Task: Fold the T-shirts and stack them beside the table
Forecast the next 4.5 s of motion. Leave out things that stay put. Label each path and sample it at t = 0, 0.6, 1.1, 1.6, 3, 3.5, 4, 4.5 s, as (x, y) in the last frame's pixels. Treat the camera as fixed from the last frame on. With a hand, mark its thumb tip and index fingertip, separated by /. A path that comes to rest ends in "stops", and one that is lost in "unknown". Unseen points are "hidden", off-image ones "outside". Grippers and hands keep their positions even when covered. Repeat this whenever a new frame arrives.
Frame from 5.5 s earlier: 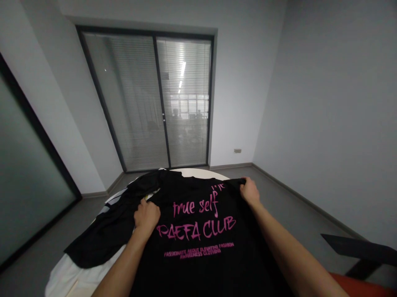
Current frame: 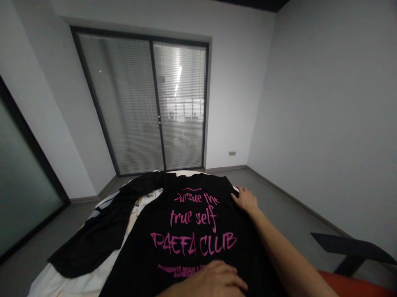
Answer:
left hand: outside/(245, 281) (201, 229)/(195, 213) (204, 230)/(194, 214) (197, 227)/(191, 214) (101, 272)/(100, 261) (189, 246)/(188, 227) (210, 234)/(206, 217) (211, 234)/(207, 216)
right hand: (231, 193)/(236, 188) (218, 191)/(221, 196) (216, 195)/(222, 188) (206, 194)/(211, 187) (213, 198)/(217, 193) (209, 200)/(215, 192) (213, 199)/(216, 194) (237, 193)/(242, 197)

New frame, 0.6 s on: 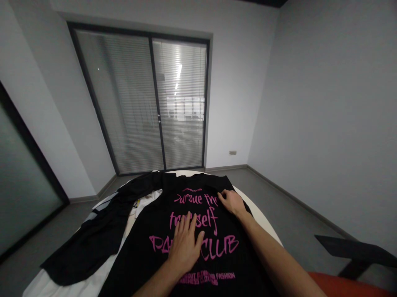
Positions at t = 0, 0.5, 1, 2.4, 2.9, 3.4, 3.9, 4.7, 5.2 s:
black T-shirt with pink lettering: (195, 247) (195, 246) (196, 247) (190, 254) (192, 253) (191, 250) (190, 249) (185, 249) (185, 250)
left hand: (201, 232)/(196, 215) (204, 234)/(195, 216) (197, 230)/(191, 216) (96, 280)/(96, 267) (189, 252)/(188, 231) (211, 238)/(207, 219) (212, 238)/(208, 218) (210, 238)/(205, 217) (209, 238)/(212, 226)
right hand: (219, 192)/(222, 197) (216, 196)/(223, 189) (207, 195)/(211, 188) (213, 199)/(218, 194) (210, 202)/(216, 193) (213, 201)/(217, 195) (238, 194)/(244, 198) (211, 206)/(210, 191) (217, 225)/(224, 223)

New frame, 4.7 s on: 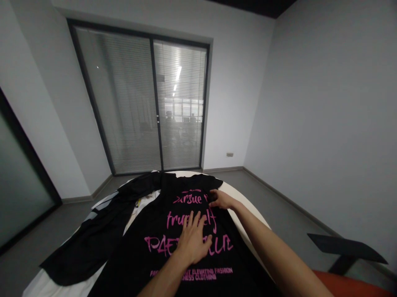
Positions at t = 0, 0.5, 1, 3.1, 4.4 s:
black T-shirt with pink lettering: (186, 247) (186, 249) (182, 251) (180, 252) (180, 241)
left hand: (211, 236)/(205, 216) (209, 236)/(213, 225) (213, 250)/(229, 241) outside (219, 243)/(220, 228)
right hand: (211, 205)/(210, 192) (217, 224)/(224, 222) (217, 220)/(212, 216) (211, 213)/(209, 213) (218, 181)/(221, 186)

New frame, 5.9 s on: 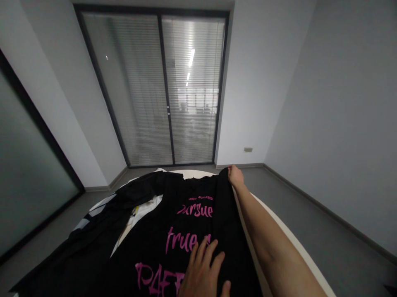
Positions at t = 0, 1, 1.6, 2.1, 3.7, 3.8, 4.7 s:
black T-shirt with pink lettering: (185, 262) (181, 291) (208, 293) (219, 296) (209, 287) (208, 284) (205, 287)
left hand: (219, 284)/(225, 253) outside outside outside unknown

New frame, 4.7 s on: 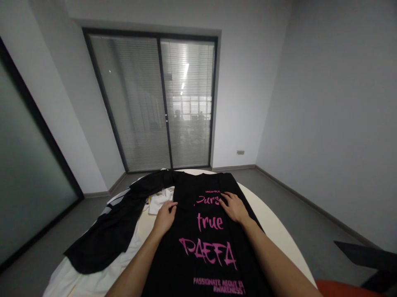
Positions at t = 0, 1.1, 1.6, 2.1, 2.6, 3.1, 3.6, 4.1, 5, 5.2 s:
black T-shirt with pink lettering: (208, 249) (215, 242) (216, 240) (218, 241) (225, 247) (226, 249) (230, 252) (231, 252) stops
left hand: (174, 205)/(177, 203) (183, 216)/(191, 210) (185, 211)/(191, 206) (196, 232)/(212, 231) (205, 232)/(211, 233) (213, 252)/(219, 252) (212, 274)/(225, 273) (221, 296)/(236, 296) outside outside
right hand: (220, 200)/(221, 195) (183, 187)/(189, 184) (196, 176)/(192, 178) unknown

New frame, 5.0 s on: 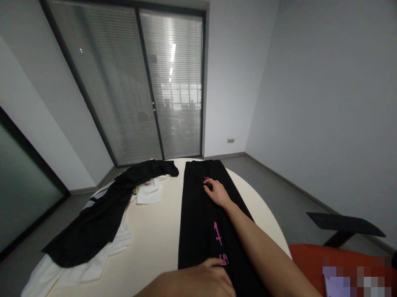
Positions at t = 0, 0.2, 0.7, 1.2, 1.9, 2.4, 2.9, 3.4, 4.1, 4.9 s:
black T-shirt with pink lettering: (217, 233) (218, 233) (219, 232) (219, 231) (219, 232) (219, 231) (218, 227) (214, 216) (213, 207) (216, 220)
left hand: outside outside outside (215, 257)/(221, 234) (205, 249)/(214, 223) (221, 254)/(224, 252) (212, 250)/(218, 224) (205, 231)/(210, 209) (199, 231)/(203, 206) (188, 208)/(189, 199)
right hand: (205, 187)/(203, 184) (206, 188)/(205, 183) (207, 186)/(207, 180) (208, 186)/(206, 181) (209, 186)/(206, 184) (209, 185)/(207, 183) (209, 188)/(204, 180) (198, 170)/(199, 165) (195, 162)/(194, 161) (227, 172)/(229, 174)

